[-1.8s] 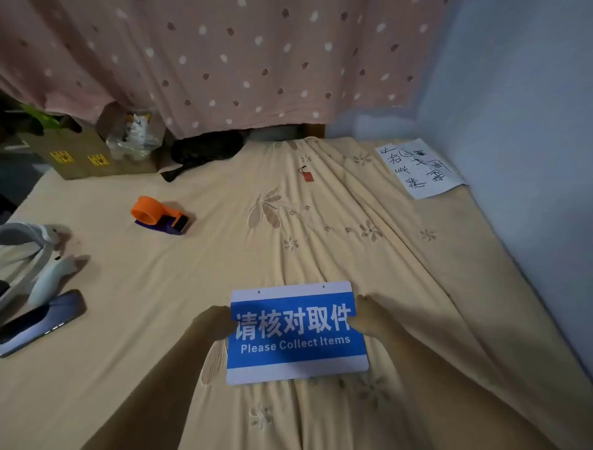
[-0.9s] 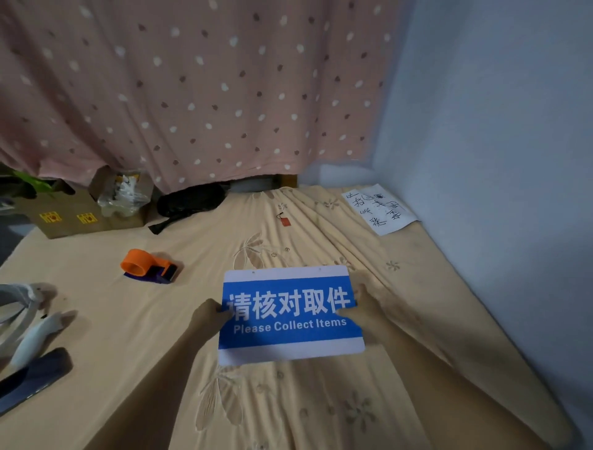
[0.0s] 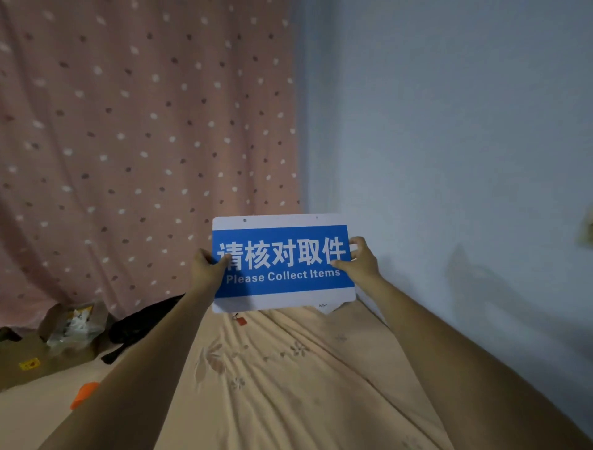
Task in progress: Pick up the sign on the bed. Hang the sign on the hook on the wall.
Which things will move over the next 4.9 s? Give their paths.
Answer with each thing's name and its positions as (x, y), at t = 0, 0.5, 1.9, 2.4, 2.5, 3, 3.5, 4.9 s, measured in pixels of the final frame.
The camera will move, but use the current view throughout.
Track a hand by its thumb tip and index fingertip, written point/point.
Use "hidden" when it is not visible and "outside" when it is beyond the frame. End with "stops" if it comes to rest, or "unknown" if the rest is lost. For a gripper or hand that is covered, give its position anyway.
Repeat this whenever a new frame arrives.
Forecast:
blue and white sign: (282, 262) (361, 233) outside outside outside outside outside outside
left hand: (229, 255)/(216, 260) (303, 221)/(291, 226) outside outside outside outside outside outside
right hand: (332, 260)/(346, 245) (423, 232)/(441, 217) unknown

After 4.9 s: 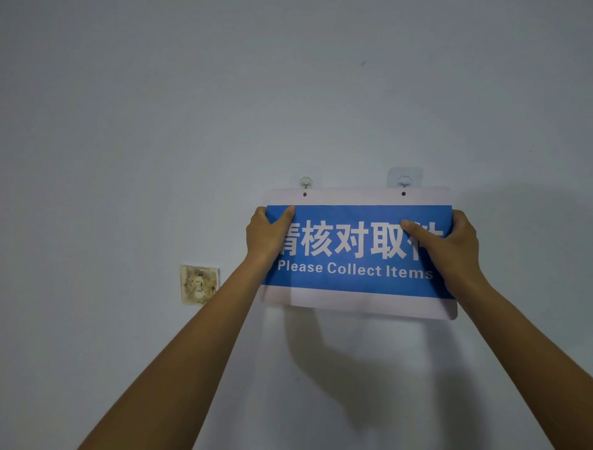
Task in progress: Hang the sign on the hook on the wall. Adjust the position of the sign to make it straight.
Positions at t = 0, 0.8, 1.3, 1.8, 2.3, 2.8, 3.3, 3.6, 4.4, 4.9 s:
left hand: (291, 204)/(278, 213) (293, 200)/(270, 190) (402, 190)/(390, 191) (402, 185)/(392, 185) (397, 183)/(391, 185) (397, 182)/(391, 183) (397, 182)/(391, 183) (399, 185)/(393, 186) stops
right hand: (406, 220)/(430, 216) (408, 228)/(435, 222) (466, 204)/(438, 221) (430, 182)/(431, 190) (438, 186)/(451, 187) (438, 184)/(452, 185) (437, 183)/(452, 185) (438, 190)/(452, 191) (439, 192)/(453, 194) (437, 195)/(450, 197)

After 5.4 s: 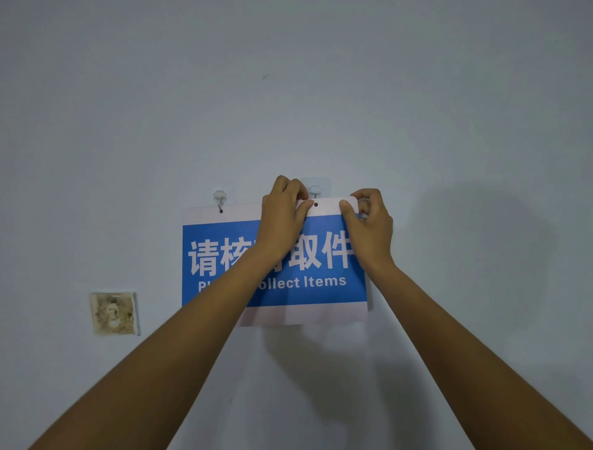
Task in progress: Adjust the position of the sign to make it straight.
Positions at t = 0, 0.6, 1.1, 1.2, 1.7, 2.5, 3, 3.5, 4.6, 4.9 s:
blue and white sign: (273, 263) (273, 262) (272, 262) (272, 262) (271, 260) (269, 258) (269, 258) (269, 258) (259, 265) (263, 263)
left hand: (310, 197)/(306, 197) (273, 207)/(275, 202) (219, 223)/(199, 216) (216, 224)/(190, 219) (217, 226)/(186, 218) (218, 239)/(185, 225) (217, 289)/(189, 279) (213, 285)/(187, 278) (199, 211)/(184, 201) (199, 212)/(183, 203)
right hand: (344, 200)/(357, 201) (343, 204)/(357, 205) (342, 206)/(356, 206) (343, 206)/(355, 206) (341, 209)/(357, 203) (335, 239)/(359, 218) (337, 284)/(355, 273) (341, 286)/(359, 277) (327, 243)/(344, 226) (327, 236)/(345, 220)

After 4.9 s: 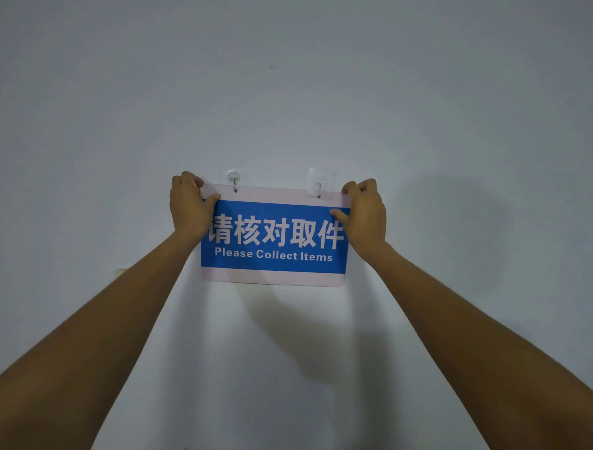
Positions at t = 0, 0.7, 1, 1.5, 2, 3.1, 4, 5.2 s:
clear square adhesive hook: (322, 183) (319, 172) (318, 173) (314, 173) (315, 174) (308, 172) stops
right hand: (331, 210)/(346, 196) (322, 209)/(324, 178) (326, 210)/(326, 178) (322, 186)/(325, 174) (328, 164)/(323, 164) (319, 178)/(320, 175) (328, 175)/(332, 182) (321, 178)/(323, 179)

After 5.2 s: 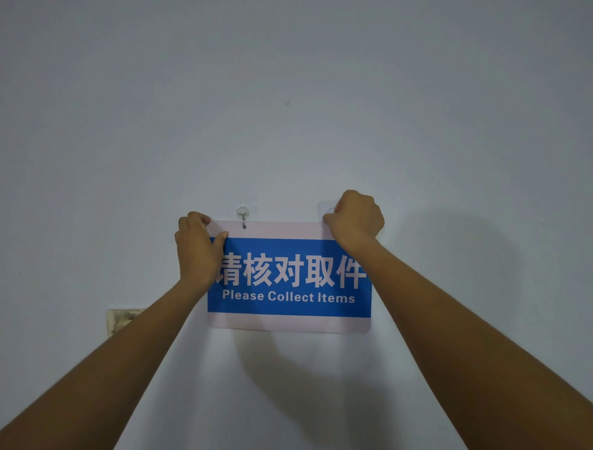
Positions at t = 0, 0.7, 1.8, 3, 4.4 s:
left hand: (223, 231)/(208, 223) (223, 230)/(208, 223) (225, 229)/(208, 222) (225, 229)/(208, 222) (223, 239)/(227, 208)
right hand: (336, 216)/(338, 217) (331, 213)/(338, 218) (335, 210)/(339, 215) (342, 208)/(337, 198) (345, 240)/(349, 213)

